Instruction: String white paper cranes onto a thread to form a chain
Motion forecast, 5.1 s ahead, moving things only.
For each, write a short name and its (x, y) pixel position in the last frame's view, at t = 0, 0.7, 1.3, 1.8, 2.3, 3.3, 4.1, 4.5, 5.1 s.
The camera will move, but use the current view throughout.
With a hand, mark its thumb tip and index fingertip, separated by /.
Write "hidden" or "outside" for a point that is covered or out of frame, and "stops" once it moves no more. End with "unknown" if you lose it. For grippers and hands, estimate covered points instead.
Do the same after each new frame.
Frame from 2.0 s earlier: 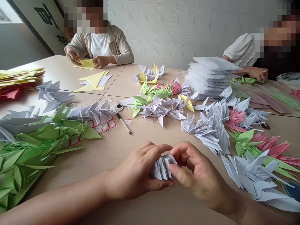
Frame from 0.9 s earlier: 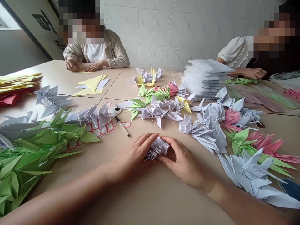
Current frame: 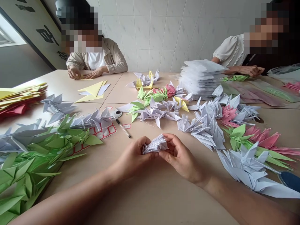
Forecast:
bundle of folded white paper cranes: (156, 145) (159, 152) (161, 154) (162, 155) (161, 153) (162, 152) (158, 151) (158, 152) (155, 151)
left hand: (158, 153)/(151, 153) (158, 144)/(162, 142) (151, 138)/(144, 148) (153, 148)/(157, 135) (144, 148)/(153, 136) (138, 149)/(155, 144) (157, 163)/(158, 145) (156, 158)/(159, 149) (148, 142)/(154, 140)
right hand: (160, 151)/(160, 136) (162, 148)/(158, 137) (168, 141)/(166, 133) (166, 147)/(162, 138) (163, 156)/(161, 140) (170, 160)/(160, 137) (169, 152)/(160, 144) (167, 153)/(160, 147) (164, 151)/(157, 150)

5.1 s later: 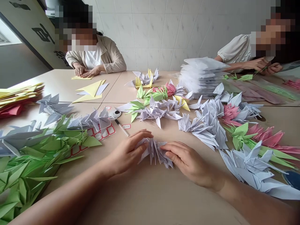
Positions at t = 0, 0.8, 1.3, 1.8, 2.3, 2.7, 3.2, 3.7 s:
bundle of folded white paper cranes: (156, 152) (157, 154) (158, 158) (159, 151) (163, 156) (161, 154) (167, 150) (163, 156)
left hand: (148, 143)/(154, 140) (146, 148)/(152, 133) (159, 158)/(158, 140) (160, 155)/(158, 142) (152, 149)/(160, 142) (162, 154)/(159, 145) (161, 161)/(162, 137) (168, 185)/(162, 139)
right hand: (165, 152)/(158, 151) (165, 158)/(158, 144) (164, 159)/(157, 148) (162, 157)/(160, 145) (162, 157)/(158, 149) (162, 157)/(160, 151) (167, 155)/(160, 140) (170, 160)/(157, 146)

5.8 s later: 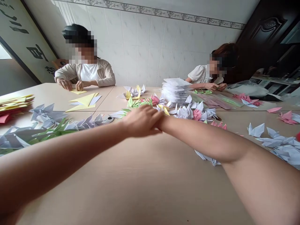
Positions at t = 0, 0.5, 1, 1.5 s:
bundle of folded white paper cranes: hidden (140, 158) (144, 149) (147, 139)
left hand: (161, 130)/(163, 114) (152, 158)/(152, 130) (146, 150)/(150, 132) (148, 140)/(145, 134)

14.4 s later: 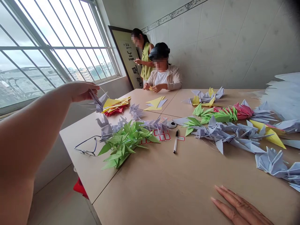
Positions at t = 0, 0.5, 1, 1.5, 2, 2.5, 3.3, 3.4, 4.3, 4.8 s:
loose string of white paper cranes: hidden hidden (267, 198) (227, 204) (230, 193) (241, 198) (235, 192) (235, 193) (232, 193) (225, 190)

